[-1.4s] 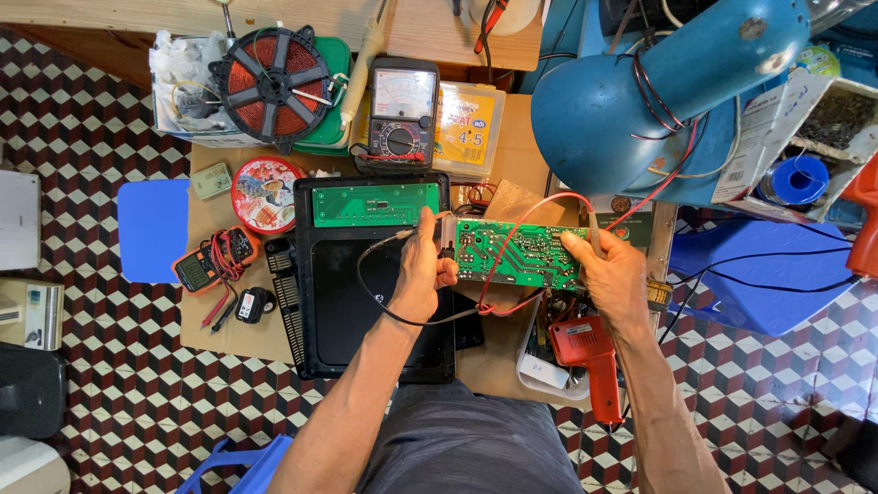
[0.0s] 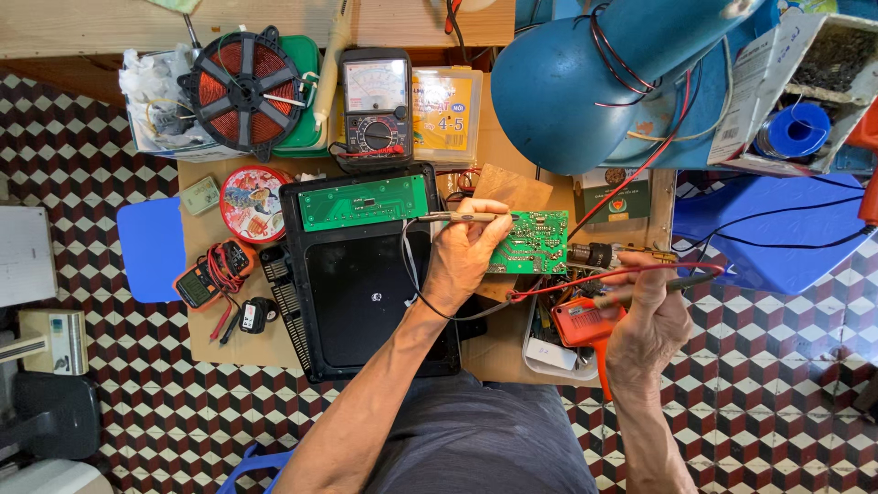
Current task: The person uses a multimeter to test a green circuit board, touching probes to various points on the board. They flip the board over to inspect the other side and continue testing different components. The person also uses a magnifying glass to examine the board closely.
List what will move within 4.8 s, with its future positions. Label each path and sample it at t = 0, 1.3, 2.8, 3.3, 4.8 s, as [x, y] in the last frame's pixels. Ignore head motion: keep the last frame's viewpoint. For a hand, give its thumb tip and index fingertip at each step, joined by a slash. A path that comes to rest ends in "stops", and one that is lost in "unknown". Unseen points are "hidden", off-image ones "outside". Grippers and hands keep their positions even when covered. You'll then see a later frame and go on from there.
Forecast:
test probe with red lead: [645, 291] [579, 270] [579, 259] stops
right hand: [651, 269]/[619, 260] [546, 238]/[553, 229] stops

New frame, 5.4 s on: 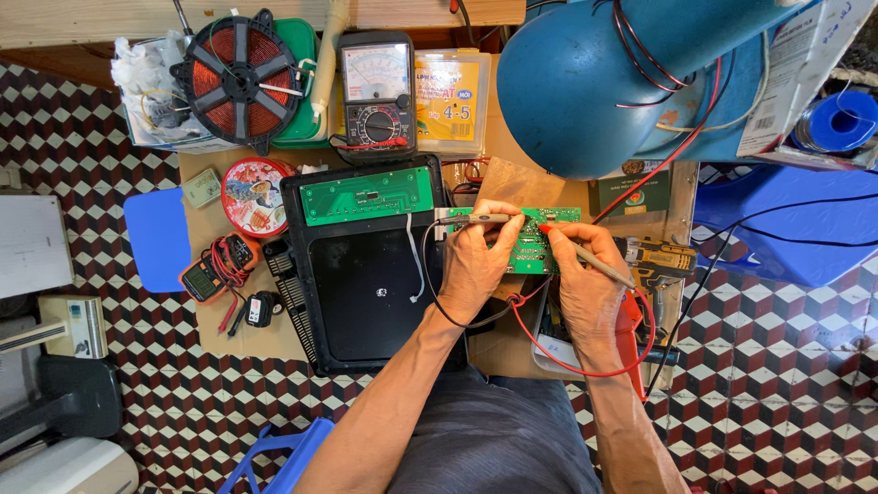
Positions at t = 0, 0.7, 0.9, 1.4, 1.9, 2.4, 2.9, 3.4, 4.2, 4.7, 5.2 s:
test probe with black lead: [480, 218] [482, 221] [482, 221] [489, 212] [495, 200] stops
test probe with red lead: [590, 258] [583, 261] [578, 262] [587, 256] [588, 253] [587, 252] [603, 250] stops

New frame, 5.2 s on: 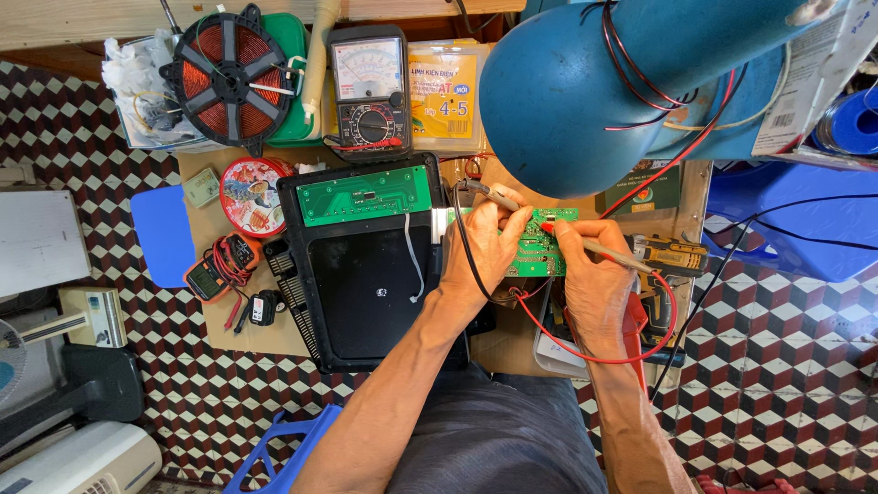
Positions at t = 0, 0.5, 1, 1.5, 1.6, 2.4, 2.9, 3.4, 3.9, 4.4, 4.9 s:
test probe with red lead: [604, 251] [594, 256] [594, 255] [594, 254] [594, 254] [587, 254] [592, 252] [598, 246] [600, 242] [616, 298] [631, 350]
left hand: [525, 209]/[517, 208] [525, 211]/[517, 207] [526, 213]/[521, 211] [528, 212]/[518, 211] [529, 212]/[518, 212] [529, 213]/[519, 213] [532, 212]/[517, 211] [531, 209]/[516, 207] [529, 209]/[518, 205] [532, 291]/[528, 282] [586, 377]/[577, 330]
right hand: [561, 226]/[564, 232] [552, 229]/[558, 233] [550, 230]/[559, 235] [551, 229]/[558, 234] [552, 229]/[558, 235] [545, 230]/[553, 231] [547, 229]/[557, 235] [549, 225]/[560, 231] [552, 221]/[562, 227] [607, 315]/[606, 274] [662, 332]/[646, 336]

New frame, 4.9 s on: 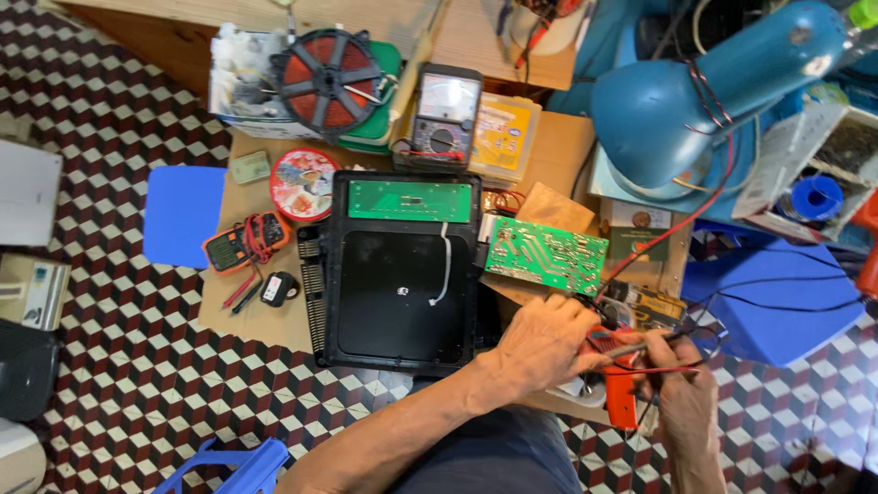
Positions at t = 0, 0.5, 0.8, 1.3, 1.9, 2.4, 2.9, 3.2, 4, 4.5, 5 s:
green circuit board with heatsink: [543, 255] [544, 265] [531, 287] [488, 348] [450, 314] [422, 278] [416, 282] [427, 270] [430, 266] [437, 272] [440, 270]
orange soldering gun: [616, 365] [598, 353] [605, 372] [625, 364] [625, 364] [625, 364] [625, 364] hidden hidden hidden hidden
small blue screwdriver: hidden hidden hidden hidden hidden hidden hidden hidden hidden outside [483, 96]
left hand: [596, 358]/[593, 315] [516, 283]/[535, 234] [515, 316]/[521, 262] [460, 358]/[458, 347] [377, 300]/[393, 278] [367, 253]/[401, 246] [384, 257]/[405, 255] [398, 240]/[412, 242] [384, 249]/[396, 254] [400, 243]/[409, 248] [405, 266]/[396, 269]
right hand: [652, 335]/[637, 342] [610, 359]/[629, 325] [629, 395]/[640, 365] [556, 342]/[509, 336] [500, 364]/[512, 299] [499, 315]/[516, 281] [532, 222]/[527, 217] [551, 42]/[554, 37] outside outside [515, 89]/[523, 92]

